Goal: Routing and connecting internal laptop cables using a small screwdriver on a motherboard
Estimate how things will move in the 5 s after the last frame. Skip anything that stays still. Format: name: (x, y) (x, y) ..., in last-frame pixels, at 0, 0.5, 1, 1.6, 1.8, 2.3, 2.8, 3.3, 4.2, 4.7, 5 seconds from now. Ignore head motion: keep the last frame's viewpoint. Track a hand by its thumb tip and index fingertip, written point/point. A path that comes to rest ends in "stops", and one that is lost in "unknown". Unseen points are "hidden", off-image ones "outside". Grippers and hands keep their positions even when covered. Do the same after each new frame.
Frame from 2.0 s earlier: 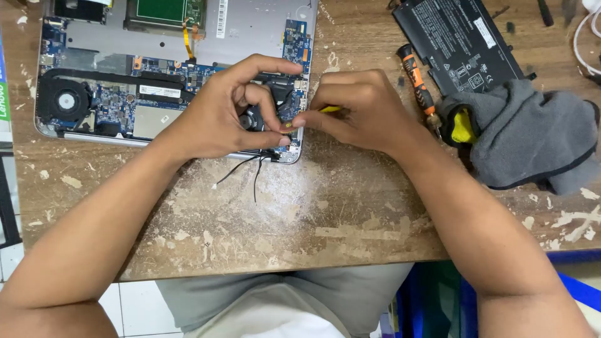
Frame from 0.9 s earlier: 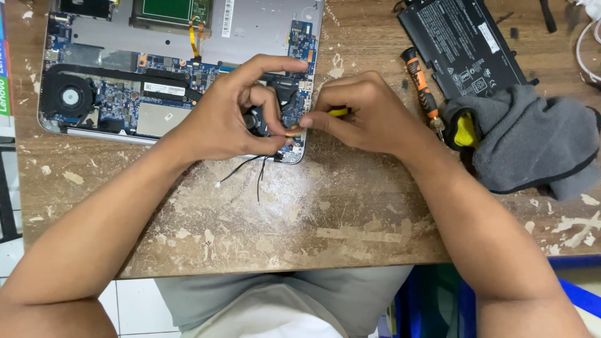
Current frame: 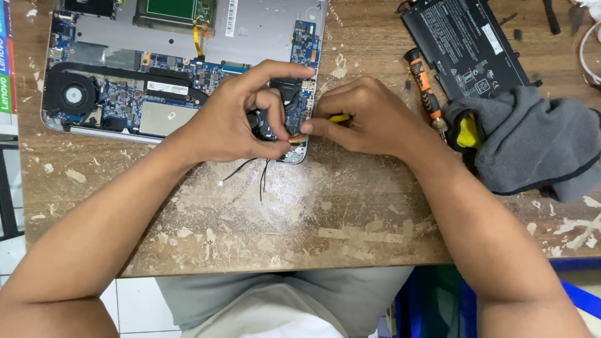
left hand: (295, 149)/(312, 74) (293, 146)/(311, 71) (292, 149)/(312, 74) (293, 149)/(312, 75) (293, 147)/(311, 70) (292, 147)/(309, 66) (292, 150)/(310, 71) (291, 150)/(309, 72) (295, 151)/(312, 79) (289, 152)/(313, 86) (287, 155)/(314, 87)
right hand: (302, 129)/(317, 135) (306, 118)/(334, 128) (304, 127)/(321, 136) (303, 127)/(324, 138) (300, 120)/(331, 134) (300, 116)/(330, 135) (302, 127)/(327, 140) (300, 127)/(322, 139) (301, 119)/(337, 133) (302, 122)/(326, 136) (305, 131)/(334, 141)

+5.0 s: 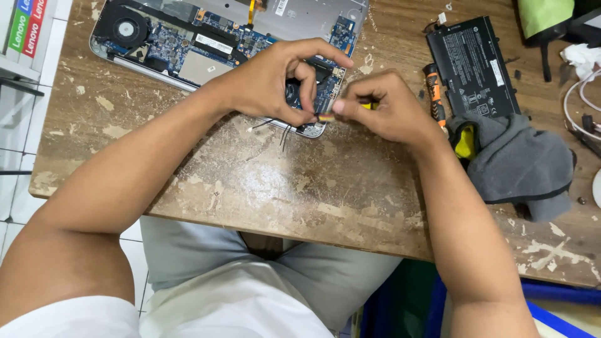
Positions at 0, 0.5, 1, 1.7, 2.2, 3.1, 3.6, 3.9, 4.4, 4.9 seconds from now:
yellow toothbrush: (364, 106) (360, 107) (365, 107) (364, 102) (363, 110) (369, 86) (360, 97) (362, 99) (362, 86) (363, 89)
left hand: (312, 124)/(351, 68) (313, 128)/(353, 70) (315, 125)/(351, 69) (311, 125)/(353, 70) (312, 127)/(354, 73) (325, 120)/(350, 65) (323, 119)/(350, 62) (324, 118)/(348, 66) (324, 108)/(347, 51) (324, 110)/(347, 47)
right hand: (332, 107)/(354, 123) (326, 108)/(348, 123) (331, 108)/(356, 126) (330, 97)/(349, 118) (329, 117)/(348, 129) (337, 85)/(352, 92) (324, 103)/(342, 107) (329, 106)/(344, 108) (331, 83)/(351, 93) (330, 90)/(352, 97)

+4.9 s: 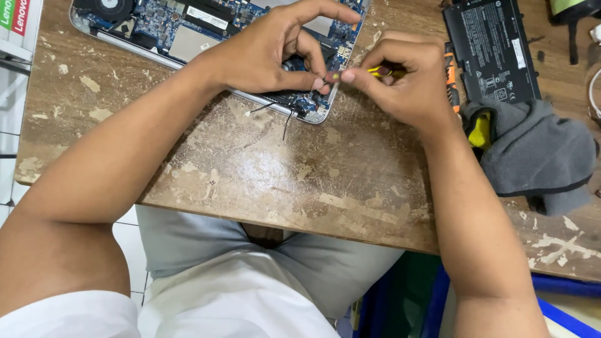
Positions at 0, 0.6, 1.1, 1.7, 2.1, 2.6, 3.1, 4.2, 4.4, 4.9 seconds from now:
yellow toothbrush: (374, 69) (376, 65) (365, 80) (376, 62) (381, 61) (364, 79) (368, 69) (367, 80) (382, 69) (364, 85)
left hand: (330, 92)/(358, 21) (328, 96)/(357, 20) (330, 96)/(354, 28) (325, 95)/(349, 52) (325, 94)/(349, 49) (324, 99)/(350, 50) (324, 97)/(349, 51) (322, 98)/(355, 37) (317, 97)/(353, 38) (320, 103)/(356, 39)
right hand: (337, 70)/(360, 79) (343, 57)/(362, 70) (329, 84)/(351, 88) (343, 53)/(362, 68) (348, 52)/(364, 66) (328, 85)/(346, 87) (332, 71)/(354, 75) (329, 82)/(347, 91) (343, 54)/(358, 70) (335, 81)/(351, 103)

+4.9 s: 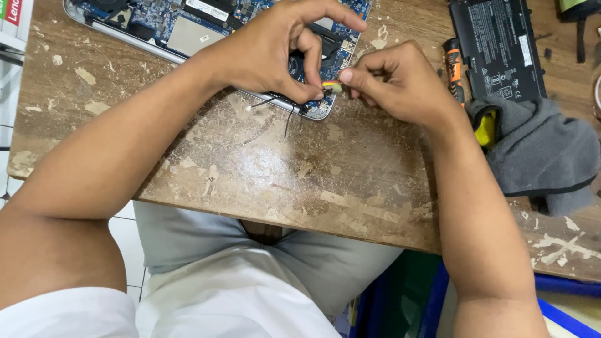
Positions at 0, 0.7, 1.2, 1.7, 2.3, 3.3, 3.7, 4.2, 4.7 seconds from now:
yellow toothbrush: (368, 82) (375, 77) (373, 78) (375, 77) (383, 73) (378, 77) (372, 78) (374, 66) (371, 78)
left hand: (323, 99)/(362, 33) (319, 95)/(364, 23) (314, 97)/(364, 18) (314, 94)/(366, 20) (321, 90)/(365, 46) (331, 96)/(366, 0) stops
right hand: (339, 76)/(355, 99) (338, 68)/(355, 92) (342, 73)/(351, 95) (336, 66)/(357, 92) (345, 64)/(358, 89) (340, 68)/(360, 94) (342, 75)/(358, 97) (348, 57)/(357, 88) (342, 73)/(353, 99)

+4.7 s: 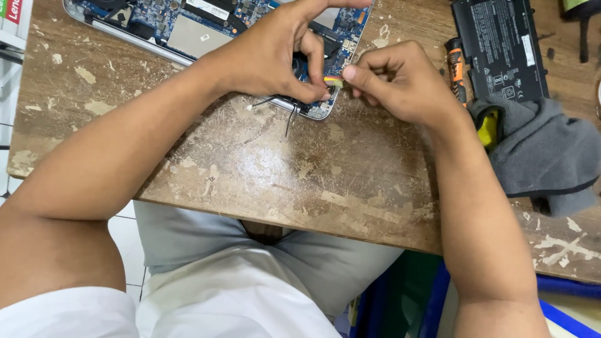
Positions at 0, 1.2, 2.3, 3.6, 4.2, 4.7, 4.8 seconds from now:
left hand: (328, 103)/(368, 5) (328, 98)/outside (334, 90)/outside (336, 77)/(359, 49) (323, 70)/(341, 75) (318, 79)/(348, 64) (319, 96)/(349, 64)
right hand: (343, 74)/(354, 99) (348, 68)/(357, 95) (337, 82)/(352, 82) (339, 81)/(361, 82) (332, 77)/(353, 78) (330, 85)/(356, 77) (328, 83)/(356, 79)

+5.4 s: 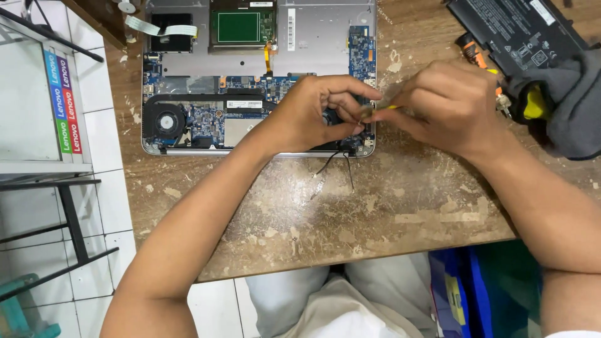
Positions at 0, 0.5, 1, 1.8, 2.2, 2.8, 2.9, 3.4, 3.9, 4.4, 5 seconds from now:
yellow toothbrush: (392, 107) (401, 102) (408, 88) (398, 117) (400, 113) (406, 109) (407, 109) (407, 109) (397, 116) (411, 100) (400, 114)
left hand: (363, 133)/(381, 98) (356, 130)/(385, 73) (358, 133)/(387, 75) (366, 139)/(381, 71) (366, 135)/(380, 65) (362, 142)/(388, 82) (361, 141)/(388, 85) (360, 141)/(387, 86) (361, 138)/(386, 91) (365, 138)/(379, 103) (370, 134)/(380, 102)
right hand: (369, 113)/(400, 107) (372, 107)/(392, 108) (386, 89)/(403, 93) (369, 121)/(389, 122) (372, 119)/(388, 119) (378, 117)/(391, 116) (378, 118)/(394, 116) (380, 119)/(401, 115) (379, 122)/(397, 119) (386, 105)/(414, 100) (375, 121)/(394, 115)

